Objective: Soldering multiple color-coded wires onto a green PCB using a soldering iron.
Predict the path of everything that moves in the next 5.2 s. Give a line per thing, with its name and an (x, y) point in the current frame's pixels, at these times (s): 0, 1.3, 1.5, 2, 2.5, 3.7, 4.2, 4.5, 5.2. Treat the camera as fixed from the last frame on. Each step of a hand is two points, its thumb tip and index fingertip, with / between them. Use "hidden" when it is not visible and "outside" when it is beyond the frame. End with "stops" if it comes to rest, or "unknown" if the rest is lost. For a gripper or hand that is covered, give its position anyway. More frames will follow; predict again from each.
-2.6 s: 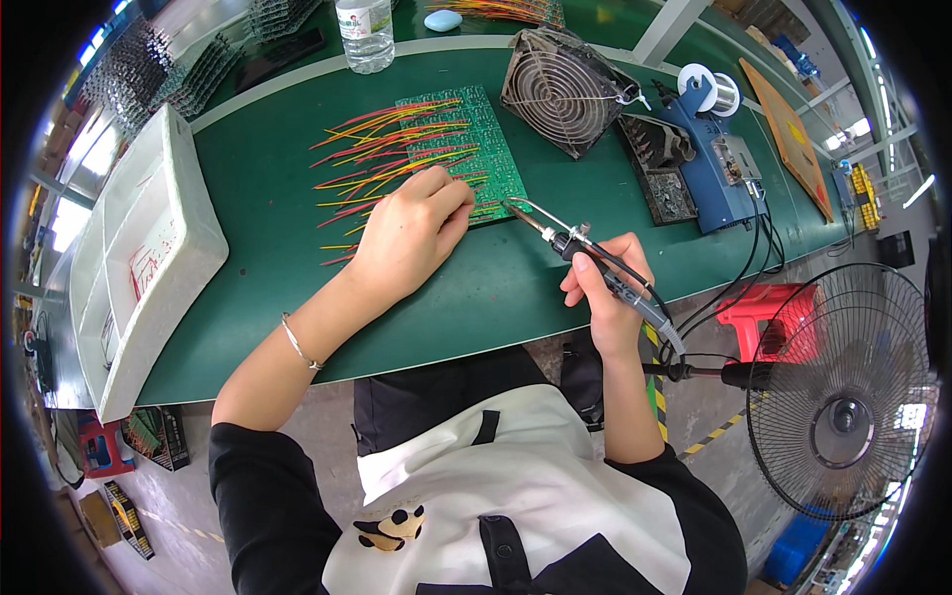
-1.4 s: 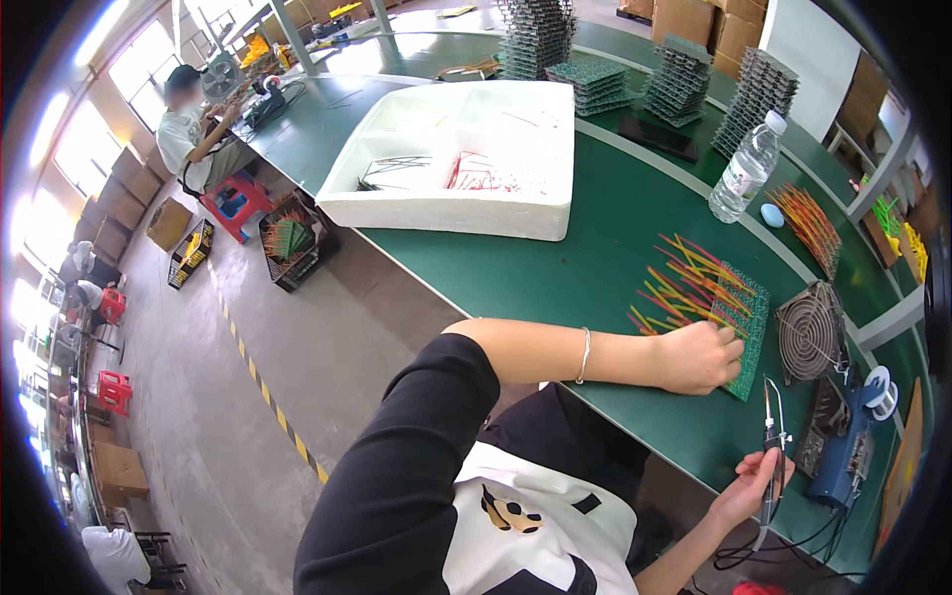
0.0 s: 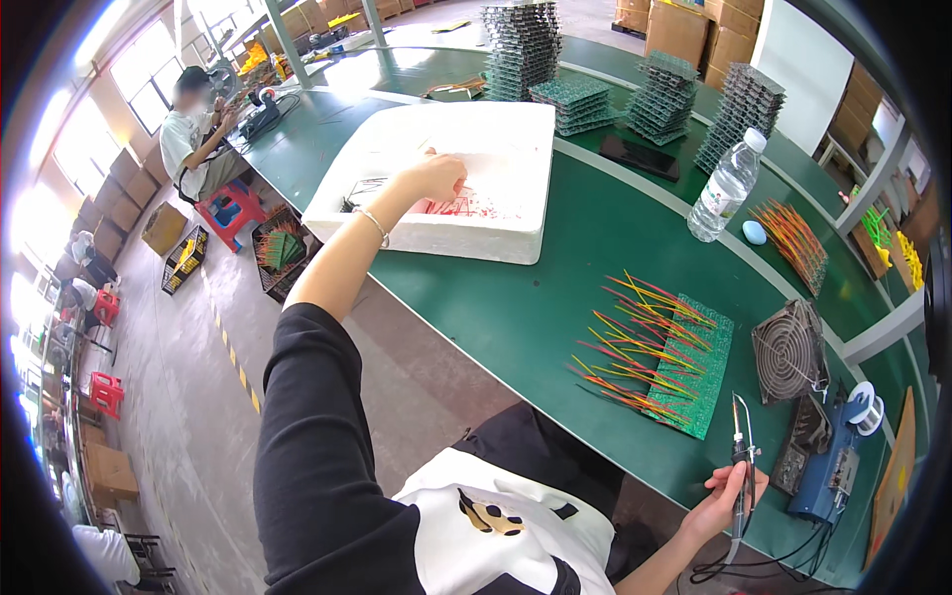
left hand: (447, 196)/(448, 192) (452, 176)/(451, 178) (451, 176)/(449, 177) (433, 160)/(447, 151) (453, 173)/(455, 171) (456, 198)/(460, 197) (455, 205)/(462, 206) (456, 208)/(457, 208) (456, 203)/(451, 204)

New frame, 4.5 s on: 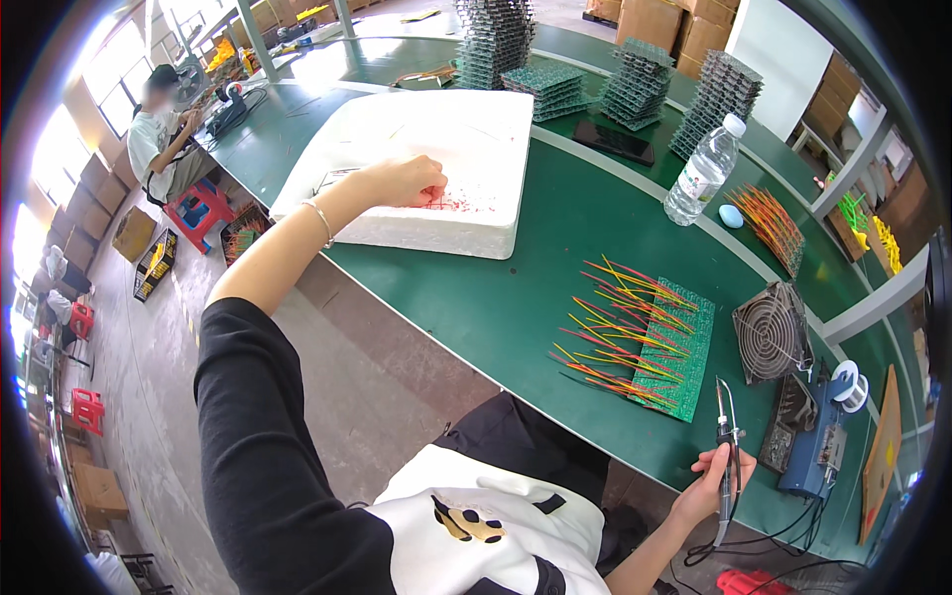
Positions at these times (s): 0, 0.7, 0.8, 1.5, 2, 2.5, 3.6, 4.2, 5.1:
bunch of short red wires: (433, 195) (432, 199) (432, 198) (433, 201) (424, 197) (436, 199) (558, 311) (558, 317) (562, 308)
left hand: (429, 198)/(430, 199) (429, 193)/(424, 194) (426, 191)/(422, 191) (425, 196)/(419, 197) (422, 198)/(417, 196) (427, 198)/(421, 198) (519, 292)/(524, 285) (517, 292)/(520, 271) (528, 284)/(528, 280)

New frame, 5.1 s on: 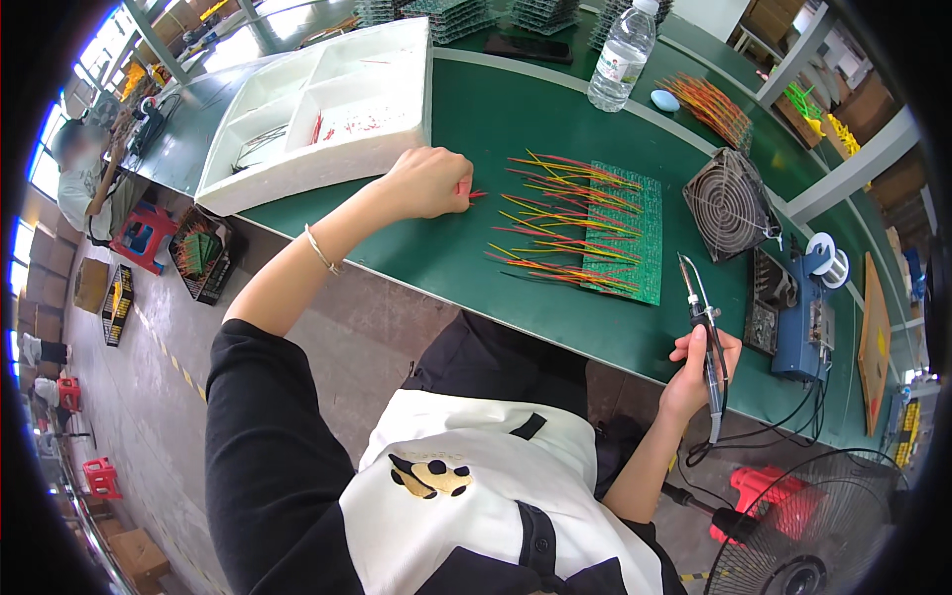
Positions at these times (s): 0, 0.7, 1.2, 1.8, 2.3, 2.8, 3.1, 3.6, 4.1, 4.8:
soldering iron with solder feed tube: (708, 341) (707, 341) (708, 339) (707, 338) (706, 344) (705, 342) (704, 342) (705, 339) (720, 302) (716, 269)
bunch of short red wires: (472, 193) (473, 168) (466, 153) (465, 154) (468, 201) (471, 175) (444, 147) (458, 157) (558, 137) (637, 182)
left hand: (454, 195)/(454, 192) (471, 172)/(471, 164) (462, 162)/(468, 161) (461, 169)/(465, 164) (447, 203)/(451, 198) (466, 186)/(462, 187) (453, 155)/(461, 156) (467, 157)/(466, 176) (574, 148)/(583, 153) (637, 187)/(640, 183)
right hand: (702, 328)/(709, 331) (701, 328)/(708, 332) (700, 328)/(708, 332) (700, 328)/(708, 332) (698, 330)/(707, 331) (695, 330)/(705, 333) (694, 328)/(703, 331) (698, 326)/(705, 331) (712, 292)/(716, 297) (708, 250)/(710, 258)

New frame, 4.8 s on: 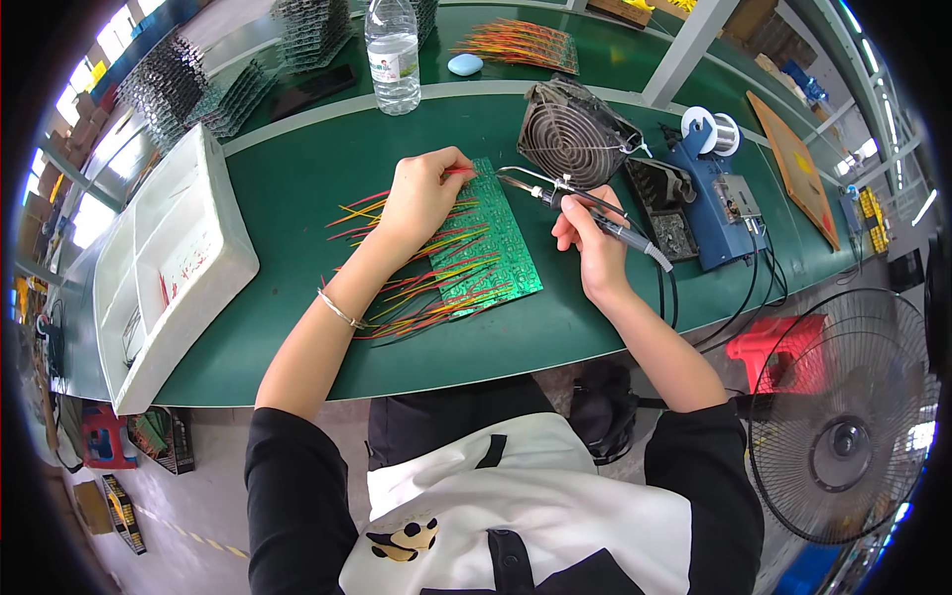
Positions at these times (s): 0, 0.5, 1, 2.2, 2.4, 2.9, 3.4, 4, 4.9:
soldering iron with solder feed tube: (588, 213) (585, 215) (583, 216) (583, 216) (588, 215) (589, 217) (609, 228) (602, 244) (599, 246)
bunch of short red wires: (463, 170) (462, 169) (466, 171) (474, 176) (475, 175) (474, 178) (460, 153) (471, 181) (490, 191)
left hand: (464, 175)/(466, 169) (463, 170)/(459, 169) (466, 173)/(462, 170) (473, 177)/(464, 175) (472, 177)/(463, 176) (472, 179)/(466, 176) (455, 157)/(455, 159) (462, 194)/(454, 188) (488, 203)/(470, 196)
right hand: (569, 199)/(575, 205) (561, 201)/(570, 209) (561, 202)/(570, 209) (561, 202)/(570, 209) (567, 200)/(574, 208) (572, 199)/(576, 207) (593, 209)/(598, 217) (583, 227)/(590, 234) (582, 228)/(589, 237)

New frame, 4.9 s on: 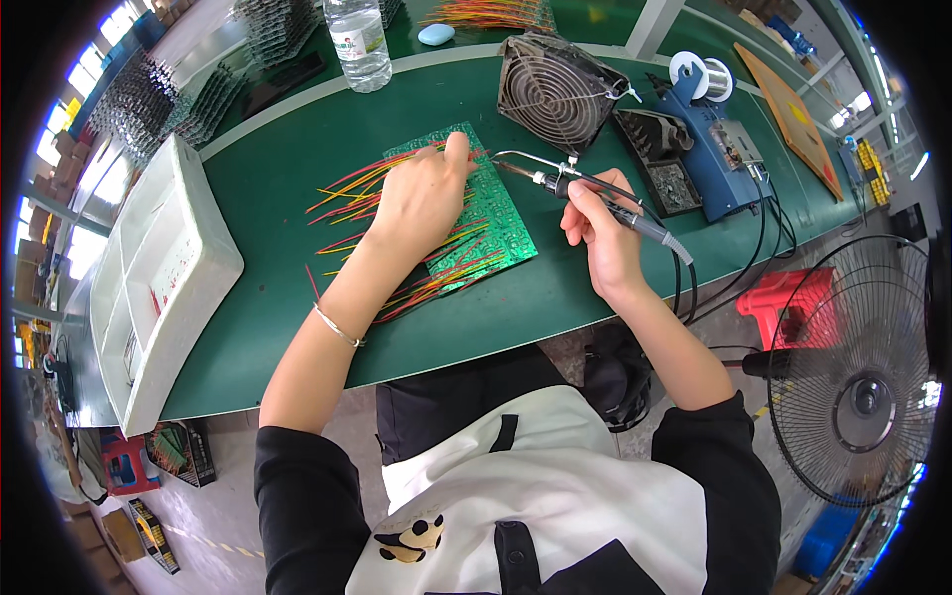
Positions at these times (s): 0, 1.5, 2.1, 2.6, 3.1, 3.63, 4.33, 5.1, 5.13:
soldering iron with solder feed tube: (595, 201) (594, 200) (594, 201) (608, 202) (621, 202) stops
bunch of short red wires: (473, 155) (473, 158) (471, 157) (473, 157) (400, 104) hidden hidden hidden hidden
left hand: (473, 167)/(452, 162) (473, 168)/(448, 167) (473, 166)/(447, 166) (473, 168)/(448, 166) (394, 142)/(401, 163) unknown

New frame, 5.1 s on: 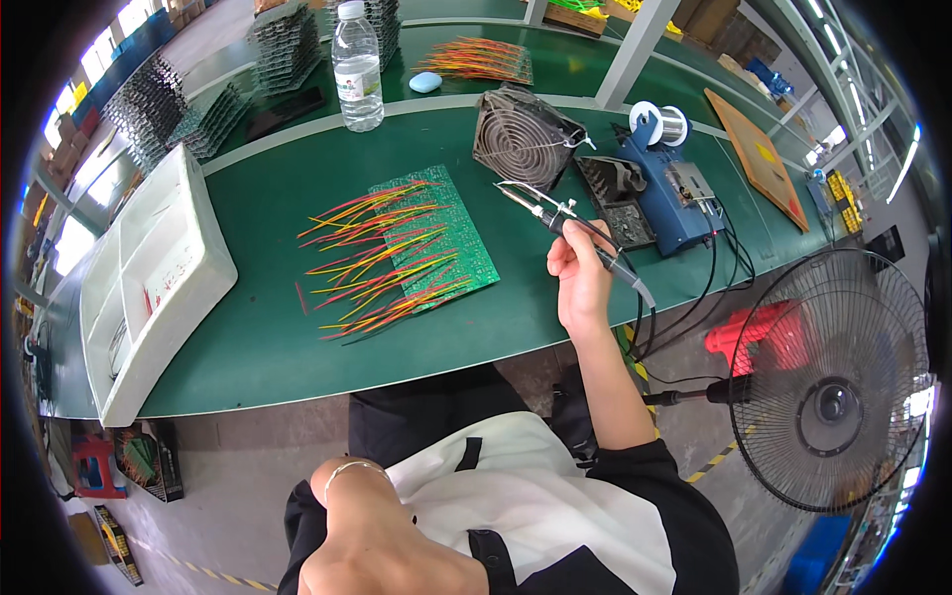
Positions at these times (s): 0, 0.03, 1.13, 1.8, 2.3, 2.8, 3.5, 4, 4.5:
soldering iron with solder feed tube: (582, 238) (583, 239) (583, 241) (575, 250) (570, 257) (561, 268) (559, 272) (559, 272) (564, 267)
bunch of short red wires: hidden hidden hidden hidden (442, 207) (453, 229) stops
left hand: outside outside outside outside (436, 218)/(425, 215) (444, 234)/(438, 231) stops

